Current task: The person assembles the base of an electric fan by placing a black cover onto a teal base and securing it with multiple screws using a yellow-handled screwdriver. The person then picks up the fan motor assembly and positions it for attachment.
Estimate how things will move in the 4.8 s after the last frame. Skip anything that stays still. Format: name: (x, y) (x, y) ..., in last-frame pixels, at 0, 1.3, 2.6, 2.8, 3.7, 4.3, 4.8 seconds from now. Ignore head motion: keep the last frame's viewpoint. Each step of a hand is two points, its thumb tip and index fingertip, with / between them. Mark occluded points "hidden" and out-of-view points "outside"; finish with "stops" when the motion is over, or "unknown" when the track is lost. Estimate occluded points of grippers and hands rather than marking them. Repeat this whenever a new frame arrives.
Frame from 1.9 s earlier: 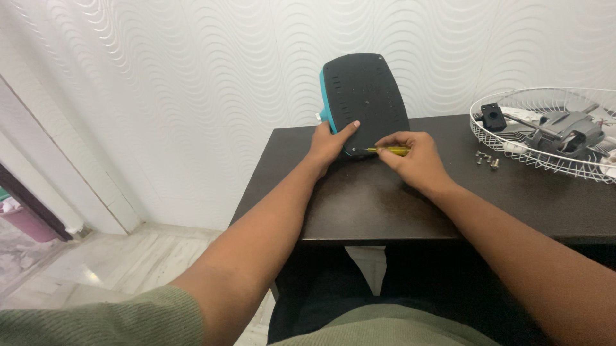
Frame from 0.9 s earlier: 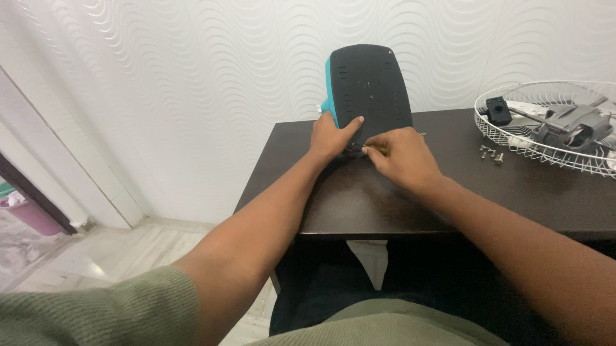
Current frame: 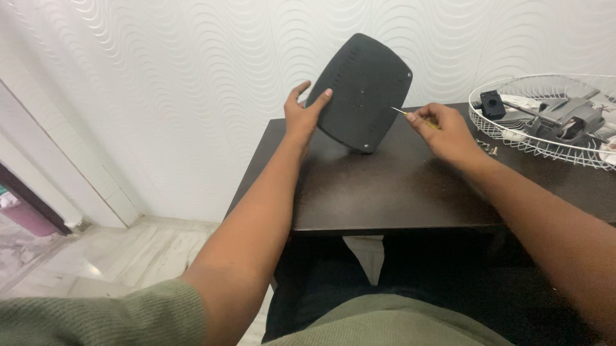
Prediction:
teal fan base with black bottom cover: (360, 93) (354, 99) (356, 100) (355, 101) (380, 87) (383, 113) (379, 123)
yellow-handled screwdriver: (417, 118) (420, 132) (419, 133) (419, 133) (445, 112) (438, 117) (428, 121)
left hand: (331, 93)/(310, 84) (333, 105)/(325, 105) (342, 110)/(330, 110) (341, 110)/(330, 111) (361, 122)/(351, 98) (336, 144)/(356, 117) (321, 146)/(352, 125)
right hand: (408, 117)/(414, 120) (417, 135)/(416, 128) (412, 137)/(418, 133) (411, 135)/(419, 134) (443, 114)/(444, 115) (439, 119)/(441, 117) (430, 124)/(433, 122)

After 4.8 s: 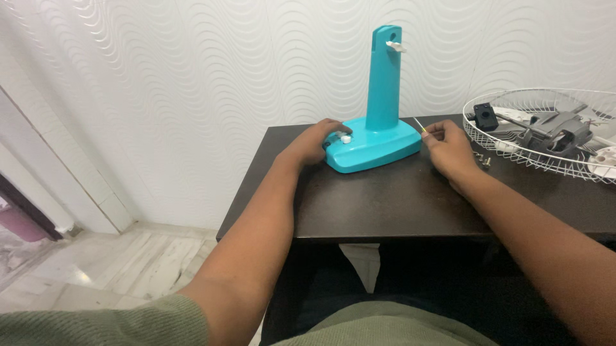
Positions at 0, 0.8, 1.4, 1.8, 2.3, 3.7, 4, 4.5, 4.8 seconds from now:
teal fan base with black bottom cover: (377, 133) (345, 136) (350, 123) stops
yellow-handled screwdriver: (424, 132) (421, 147) (421, 159) stops
gray metal fan motor: (557, 134) (557, 134) (557, 134) (557, 134) (544, 126) (410, 148) (417, 147) (408, 146) (399, 137)
left hand: (319, 153)/(350, 133) (312, 126)/(312, 121) (349, 111)/(339, 94) (352, 126)/(346, 104) (347, 134)/(351, 131) (368, 119)/(381, 124) (394, 140)/(402, 127) (403, 163)/(407, 130) (394, 142)/(400, 127)
right hand: (426, 134)/(429, 132) (416, 154)/(421, 143) (465, 110)/(470, 103) (529, 130)/(555, 109) (529, 152)/(557, 113) (426, 123)/(393, 138) (432, 115)/(396, 139) (435, 117)/(397, 146) (436, 114)/(389, 150)

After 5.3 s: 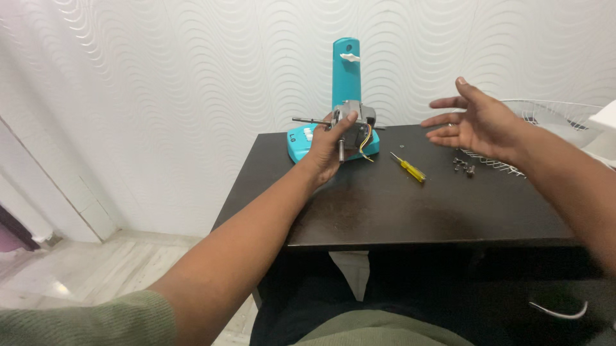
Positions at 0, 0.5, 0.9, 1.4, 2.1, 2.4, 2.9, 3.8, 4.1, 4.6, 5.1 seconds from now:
gray metal fan motor: (353, 121) (349, 123) (349, 127) (358, 130) (372, 140) (377, 154) (370, 150) (389, 147) (387, 143) (381, 146) (378, 145)
left hand: (355, 115)/(356, 112) (357, 117)/(348, 112) (362, 125)/(350, 116) (379, 139)/(355, 114) (389, 147)/(361, 119) (388, 148)/(379, 127) (369, 123)/(360, 138) (375, 124)/(378, 132) (386, 162)/(381, 125) (386, 173)/(373, 131) (384, 170)/(371, 133)
right hand: (459, 80)/(429, 107) (502, 119)/(500, 120) (493, 144)/(485, 138) (390, 158)/(386, 134) (380, 169)/(383, 137) (395, 147)/(387, 142) (376, 159)/(386, 126) (374, 166)/(394, 127) (382, 160)/(399, 127) (383, 159)/(390, 134) (381, 156)/(394, 131)

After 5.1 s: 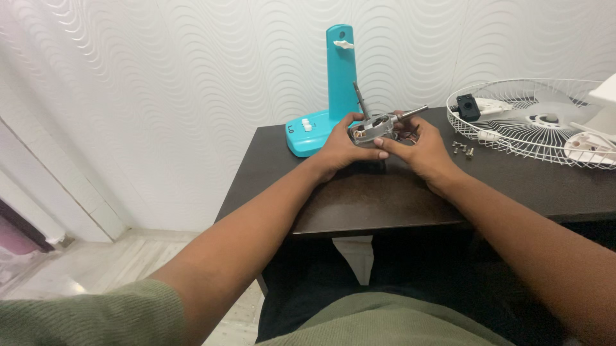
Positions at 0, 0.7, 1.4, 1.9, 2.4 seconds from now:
gray metal fan motor: (374, 131) (364, 125) stops
small silver screw: hidden hidden (468, 152) (428, 144) (423, 145)
left hand: (383, 156)/(369, 120) (379, 144)/(359, 112) stops
right hand: (380, 143)/(392, 116) (465, 132)/(466, 129) (472, 159)/(477, 153) (434, 151)/(433, 144) (428, 149)/(426, 138)

